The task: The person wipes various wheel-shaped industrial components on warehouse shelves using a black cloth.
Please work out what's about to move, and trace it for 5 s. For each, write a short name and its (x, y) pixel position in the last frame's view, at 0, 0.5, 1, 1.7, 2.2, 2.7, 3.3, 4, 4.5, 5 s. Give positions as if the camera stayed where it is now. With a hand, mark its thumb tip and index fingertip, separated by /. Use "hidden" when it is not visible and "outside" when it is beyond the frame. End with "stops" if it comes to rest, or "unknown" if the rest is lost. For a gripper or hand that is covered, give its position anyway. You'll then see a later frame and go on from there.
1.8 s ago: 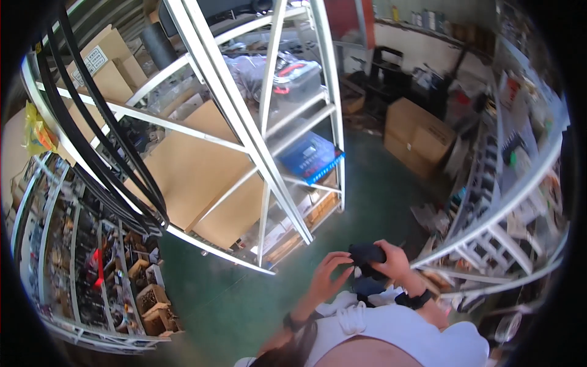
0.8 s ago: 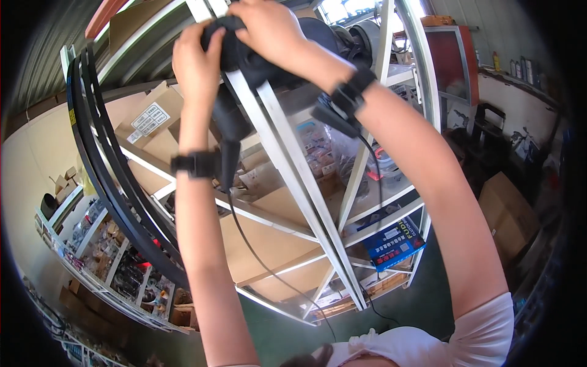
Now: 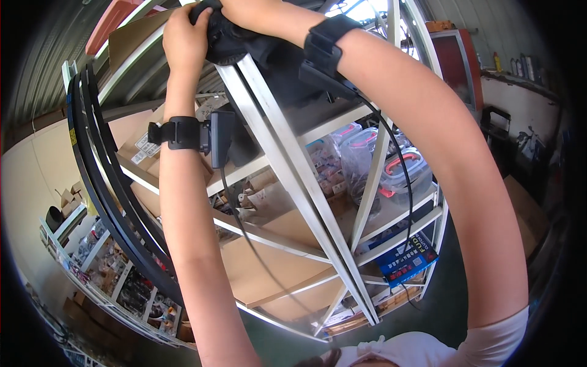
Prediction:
black cloth: (240, 41) (309, 186) (331, 199) (310, 215) (332, 208) (312, 157) (302, 127) (289, 125) (317, 221) (315, 192)
left hand: (210, 11)/(198, 8) (288, 176)/(279, 170) (302, 190)/(294, 182) (276, 206)/(274, 200) (295, 197)/(303, 195) (285, 146)/(295, 142) (268, 114)/(283, 115) (252, 112)/(245, 117) (297, 209)/(290, 210) (282, 175)/(274, 183)
right hand: outside (310, 176)/(300, 160) (349, 187)/(339, 162) (344, 215)/(355, 218) (298, 142)/(293, 116) (275, 100)/(261, 75) (261, 65)/(242, 46) (250, 55)/(238, 32) (316, 180)/(297, 156) (297, 135)/(280, 107)

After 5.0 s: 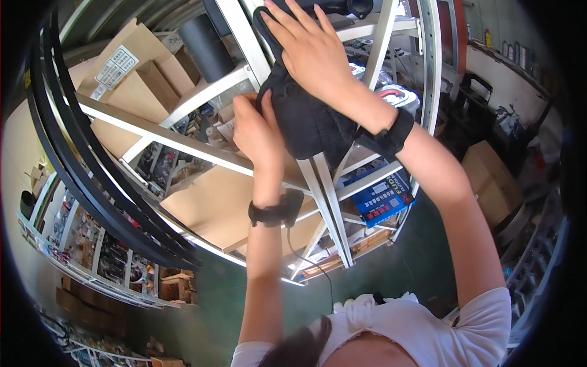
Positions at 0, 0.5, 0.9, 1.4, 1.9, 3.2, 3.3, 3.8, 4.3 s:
black cloth: (305, 112) (329, 188) (343, 203) (387, 240) (421, 45) (360, 208) (366, 202) (401, 74) (352, 203)
left hand: (265, 94)/(255, 103) (332, 199)/(326, 204) (345, 239)/(339, 238) (371, 241)/(364, 239) (422, 71)/(413, 63) (360, 225)/(357, 224) (370, 217)/(367, 215) (391, 91)/(390, 91) (352, 227)/(349, 225)
right hand: (287, 48)/(270, 17) (336, 174)/(320, 163) (363, 217)/(352, 205) (410, 206)/(406, 198) (426, 15)/outside (339, 188)/(330, 175) (346, 181)/(336, 168) (391, 25)/(377, 9) (333, 183)/(332, 173)

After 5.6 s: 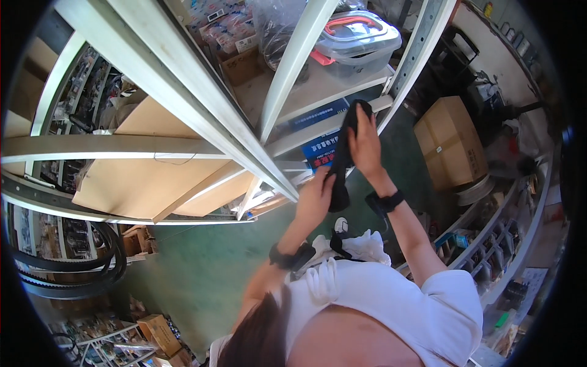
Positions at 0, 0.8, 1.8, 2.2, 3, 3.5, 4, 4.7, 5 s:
black cloth: (344, 154) (324, 130) (290, 147) (288, 143) (319, 116) (320, 120) (319, 125) (320, 122) (311, 124)
clear plastic bag with a round metal part: (278, 39) (278, 39) (278, 39) (278, 39) (278, 39) (278, 39) (278, 39) (244, 35) (215, 43)
left hand: (335, 180)/(331, 171) (326, 159)/(321, 152) (302, 180)/(287, 161) (304, 179)/(294, 158) (317, 138)/(301, 113) (289, 137)/(268, 118) (301, 81)/(253, 71) (264, 80)/(211, 82) (243, 74)/(189, 90)
right hand: (351, 129)/(360, 107) (328, 113)/(322, 92) (252, 125)/(237, 109) (234, 109)/(221, 93) (318, 112)/(314, 90) (274, 122)/(266, 107) (311, 117)/(305, 95) (304, 125)/(302, 95) (304, 119)/(299, 92)

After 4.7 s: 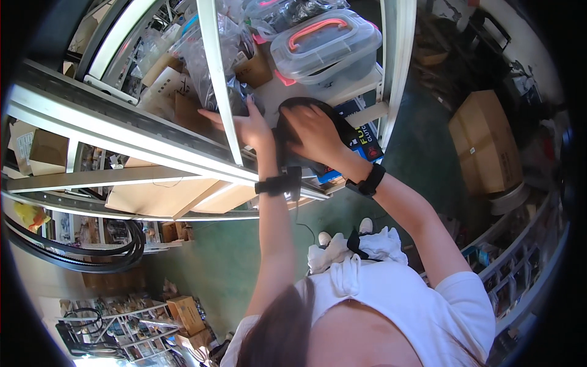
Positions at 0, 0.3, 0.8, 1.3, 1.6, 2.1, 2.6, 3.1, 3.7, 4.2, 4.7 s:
black cloth: (307, 136) (299, 138) (298, 135) (302, 145) (298, 133) (301, 139) (293, 145) (292, 142) (344, 162) (392, 174) (418, 206)
clear plastic bag with a round metal part: (213, 69) (202, 72) (206, 75) (200, 80) stops
left hand: (250, 99)/(197, 112) (236, 93)/(189, 114) (251, 99)/(207, 116) (264, 120)/(225, 120) (295, 138)/(266, 122) (295, 117)/(271, 98) (286, 139)/(276, 125) (293, 143)/(280, 126) (316, 184)/(312, 170) (352, 191)/(351, 166) (370, 193)/(372, 179)
right hand: (292, 139)/(285, 111) (292, 132)/(284, 107) (267, 110)/(262, 83) (272, 131)/(263, 116) (267, 121)/(270, 91) (273, 100)/(277, 76) (290, 130)/(285, 109) (289, 122)/(281, 112) (374, 164)/(365, 153) (433, 178)/(410, 165) (480, 214)/(466, 208)

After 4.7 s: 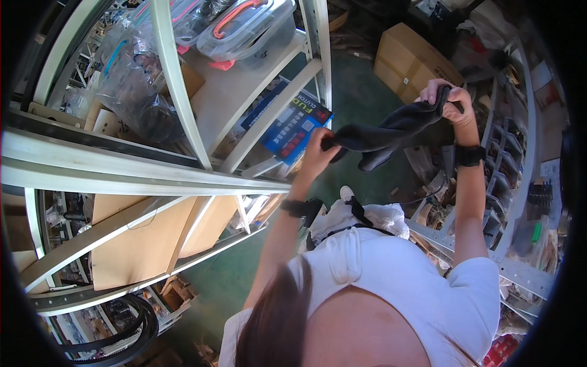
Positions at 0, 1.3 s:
black cloth: (390, 130) (298, 139)
left hand: (339, 149)/(335, 136) (278, 141)/(268, 132)
right hand: (447, 99)/(433, 102) (294, 129)/(295, 109)

